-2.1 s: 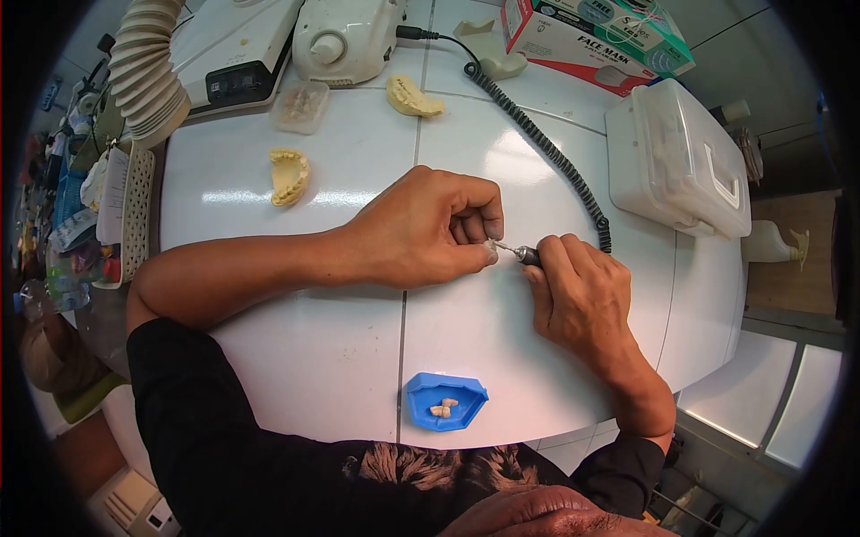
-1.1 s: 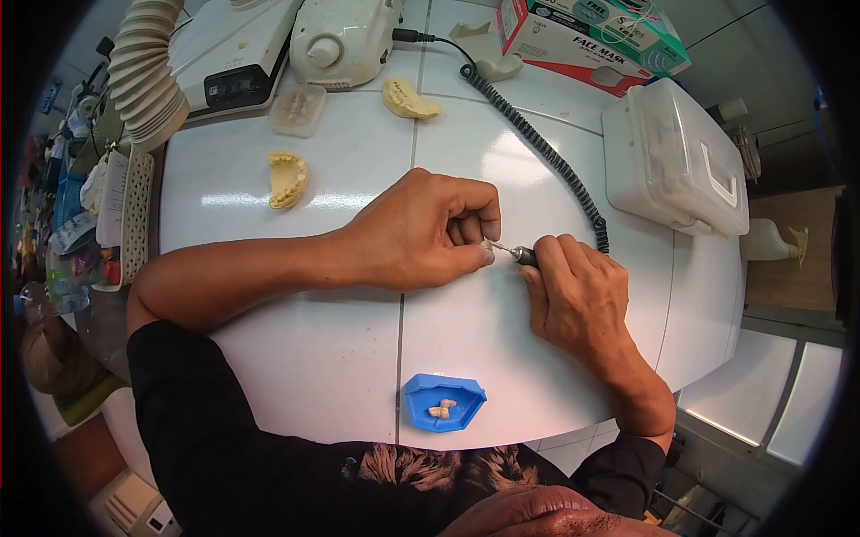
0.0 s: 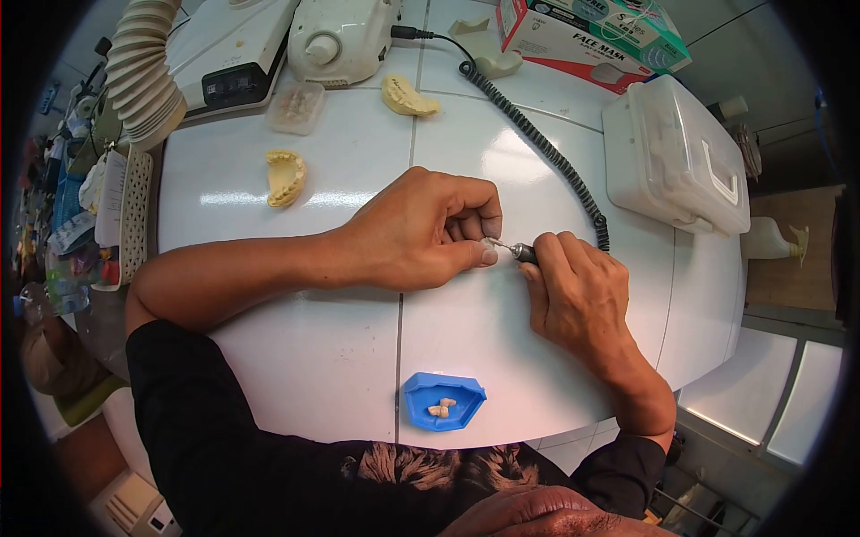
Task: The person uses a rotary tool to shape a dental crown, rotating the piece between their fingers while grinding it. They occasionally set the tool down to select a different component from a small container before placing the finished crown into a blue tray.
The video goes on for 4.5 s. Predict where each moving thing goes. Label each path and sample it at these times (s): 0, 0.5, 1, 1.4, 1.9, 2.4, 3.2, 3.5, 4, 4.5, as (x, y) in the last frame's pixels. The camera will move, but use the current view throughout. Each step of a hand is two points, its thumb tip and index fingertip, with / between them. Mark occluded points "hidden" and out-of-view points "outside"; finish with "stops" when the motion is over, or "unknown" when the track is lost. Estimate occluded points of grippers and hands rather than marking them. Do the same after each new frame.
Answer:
left hand: (487, 260)/(481, 242) (487, 259)/(477, 239) (486, 260)/(477, 240) (487, 260)/(478, 240) (481, 258)/(483, 245) (485, 260)/(489, 245) (490, 248)/(490, 233) (495, 242)/(487, 234) (490, 249)/(476, 240) (496, 255)/(477, 246)

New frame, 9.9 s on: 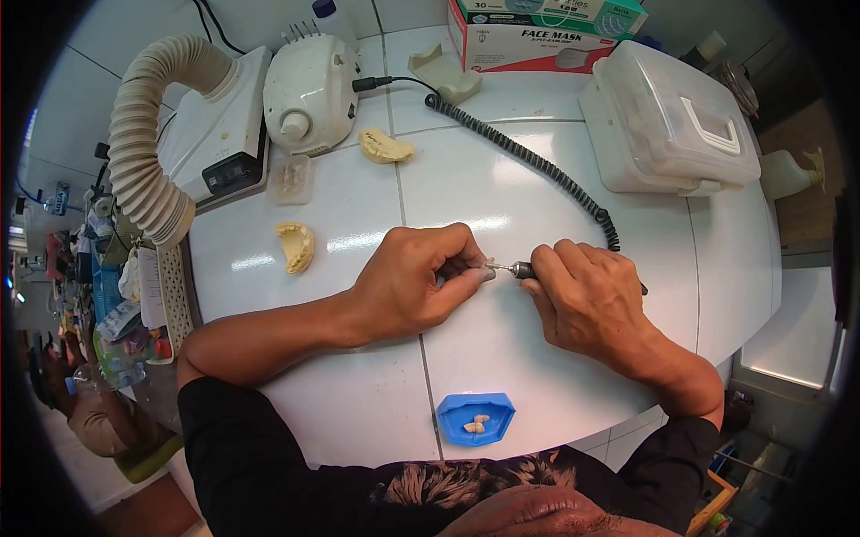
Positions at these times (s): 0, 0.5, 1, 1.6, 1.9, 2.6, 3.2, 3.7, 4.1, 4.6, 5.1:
black and silver corded rotary handpiece: (524, 270) (540, 255) (541, 259) (531, 272) stops
left hand: (479, 278)/(471, 268) (479, 278)/(472, 273) (470, 271)/(482, 254) (477, 276)/(478, 250) (478, 276)/(478, 256) stops
right hand: (527, 282)/(551, 276) (542, 269)/(562, 264) (544, 268)/(564, 264) (532, 284)/(557, 279) stops

